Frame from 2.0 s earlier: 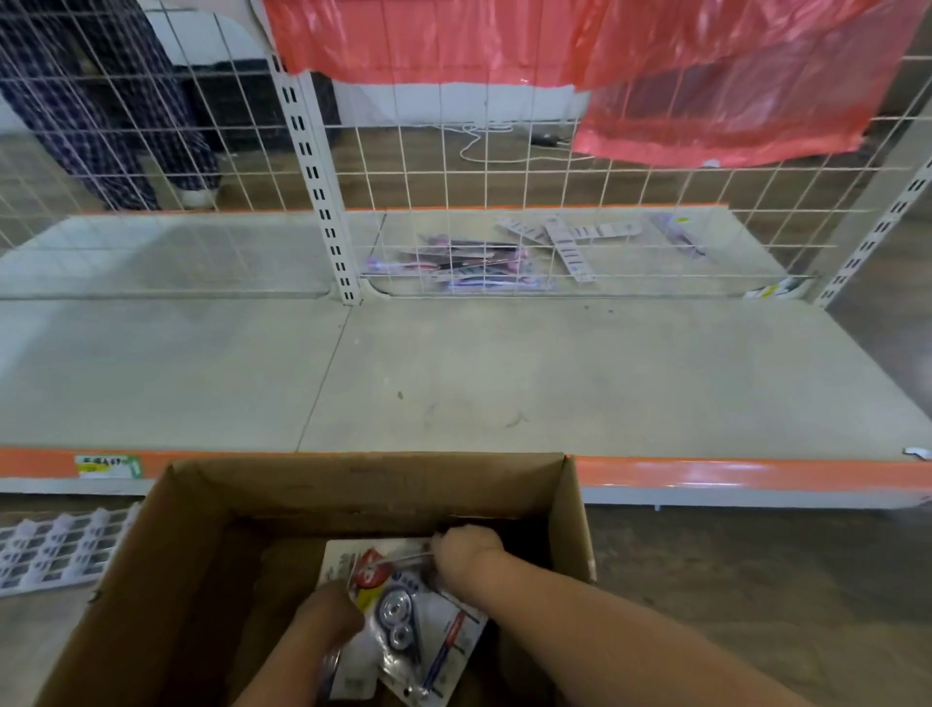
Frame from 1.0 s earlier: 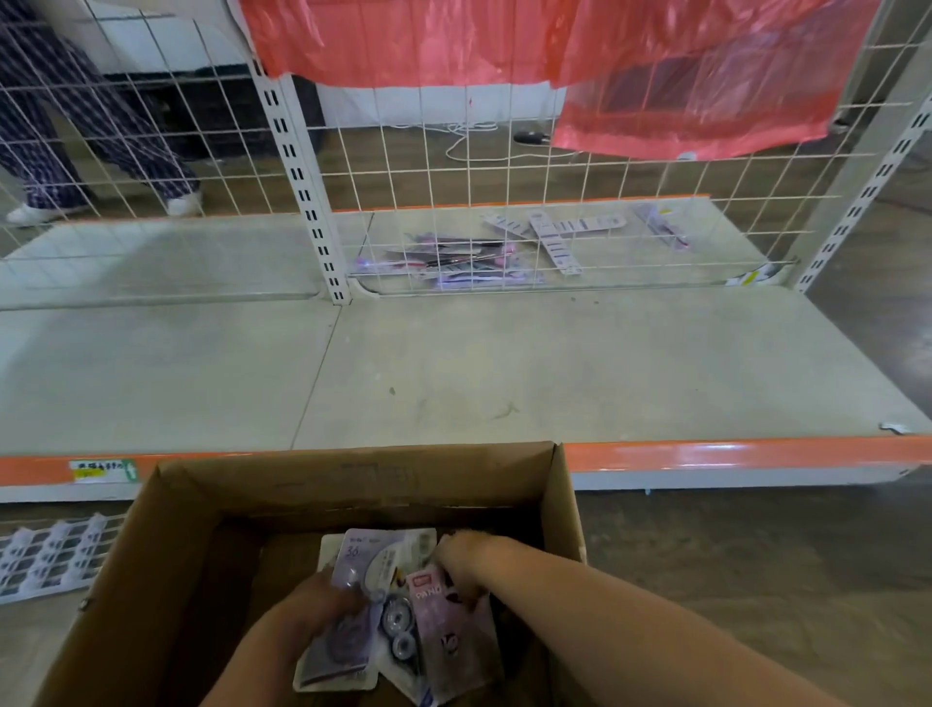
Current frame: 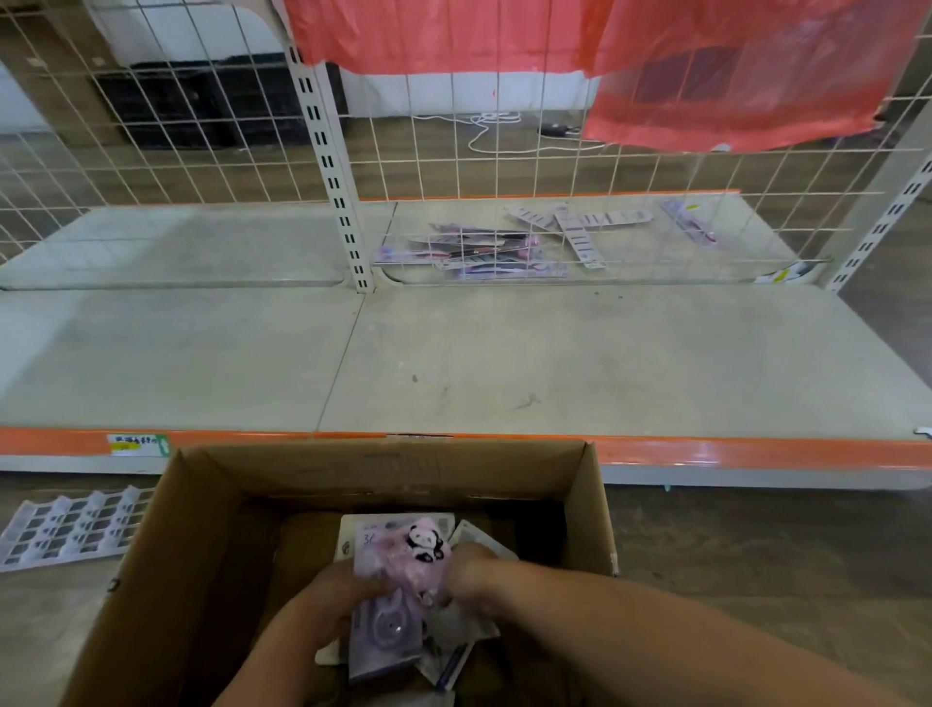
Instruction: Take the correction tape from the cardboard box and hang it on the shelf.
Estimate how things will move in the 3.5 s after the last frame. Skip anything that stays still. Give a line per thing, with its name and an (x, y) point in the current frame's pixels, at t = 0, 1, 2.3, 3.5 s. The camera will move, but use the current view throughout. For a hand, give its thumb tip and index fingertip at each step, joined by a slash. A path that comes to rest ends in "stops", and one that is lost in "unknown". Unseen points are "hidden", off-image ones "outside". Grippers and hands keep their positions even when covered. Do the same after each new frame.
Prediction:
purple correction tape pack: (384, 605) (349, 417) hidden hidden
pink panda correction tape pack: (417, 558) (438, 383) hidden hidden
left hand: (400, 588)/(394, 580) (342, 404)/(357, 403) unknown
right hand: (433, 595)/(447, 564) (432, 388)/(425, 369) unknown

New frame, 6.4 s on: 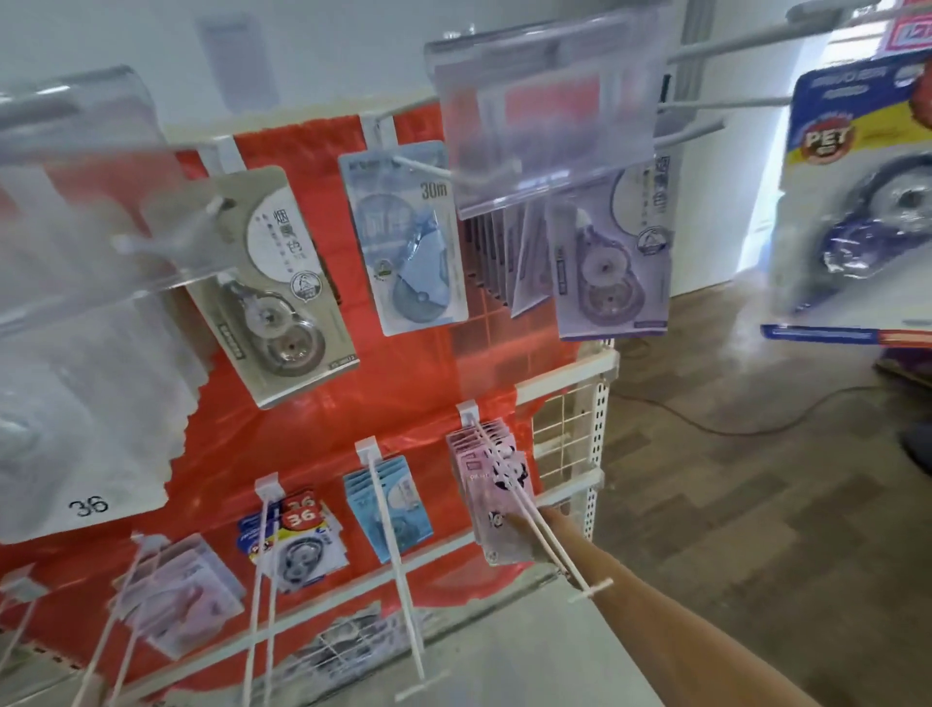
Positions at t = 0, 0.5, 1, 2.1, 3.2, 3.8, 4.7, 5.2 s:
purple correction tape pack: hidden hidden hidden (643, 270) (596, 228) (596, 228) hidden hidden

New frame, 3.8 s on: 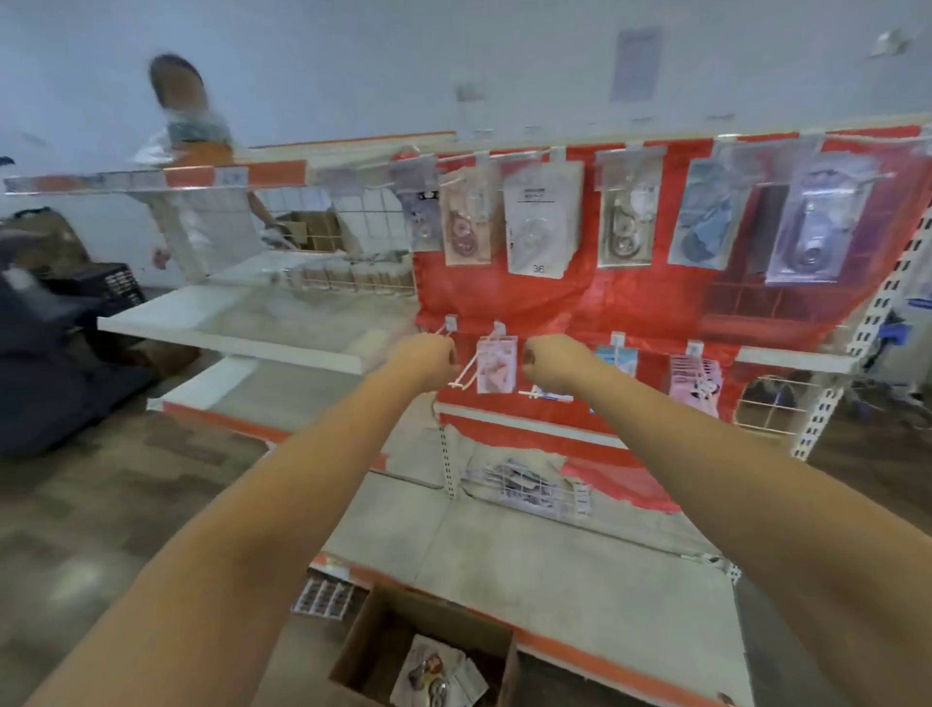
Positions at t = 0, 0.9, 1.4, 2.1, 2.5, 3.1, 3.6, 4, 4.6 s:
blue and yellow 36 correction tape pack: (433, 679) (433, 679) (433, 679) outside outside (416, 691) (411, 687) (415, 687) (420, 680)
pink 30m correction tape pack: (469, 681) (469, 681) (469, 681) (459, 671) (454, 669) (450, 685) (441, 704) (445, 706) (434, 688)
left hand: (458, 366)/(447, 372) (362, 584)/(360, 589) (396, 660)/(395, 660) (425, 681)/(419, 679) (424, 687)/(422, 684) (404, 668)/(403, 665) (405, 662)/(403, 660) (405, 677)/(402, 667) (420, 688)/(423, 678)
right hand: (532, 363)/(533, 370) (432, 589)/(435, 594) (456, 687)/(457, 690) (463, 684)/(468, 681) (452, 680)/(456, 681) (452, 664)/(456, 645) outside/(438, 687) (455, 701)/outside (431, 683)/(435, 690)

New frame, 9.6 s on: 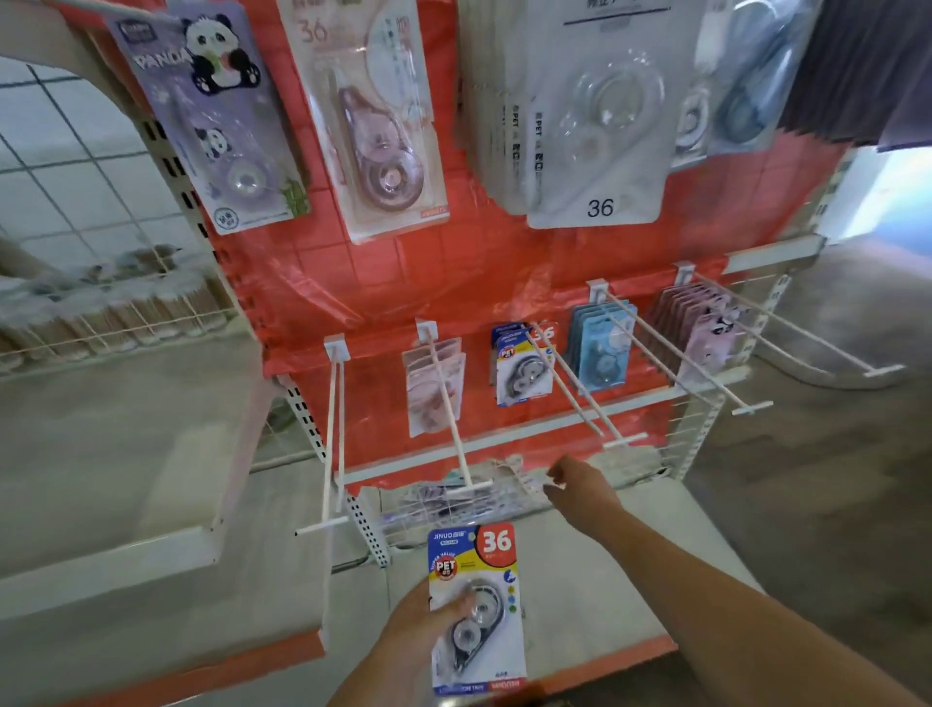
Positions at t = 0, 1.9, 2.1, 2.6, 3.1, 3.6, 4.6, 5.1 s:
blue and yellow 36 correction tape pack: (476, 608) (525, 367) stops
left hand: (493, 602)/(479, 584) (520, 436)/(500, 436) (502, 530)/(481, 529) outside outside outside outside outside
right hand: (547, 482)/(552, 470) (664, 515)/(651, 509) (642, 564)/(628, 555) outside outside outside outside outside

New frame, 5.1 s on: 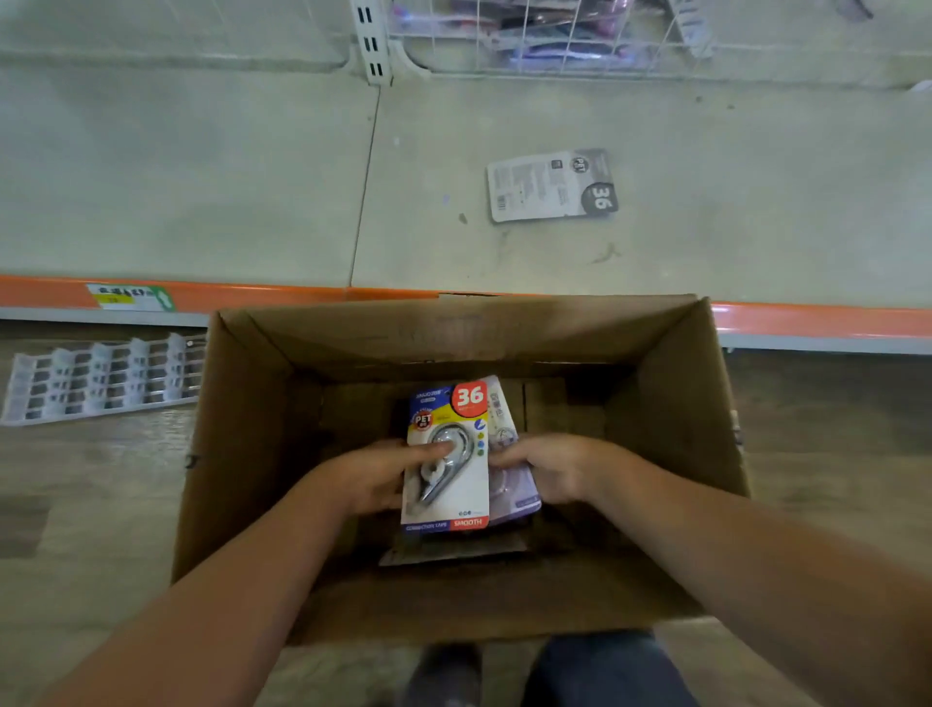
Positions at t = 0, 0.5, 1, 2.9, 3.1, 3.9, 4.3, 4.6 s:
purple correction tape pack: (507, 459) (734, 484) hidden hidden hidden hidden hidden hidden
left hand: (460, 451)/(453, 457) (451, 513)/(454, 470) unknown
right hand: (482, 467)/(474, 460) (691, 568)/(620, 505) unknown

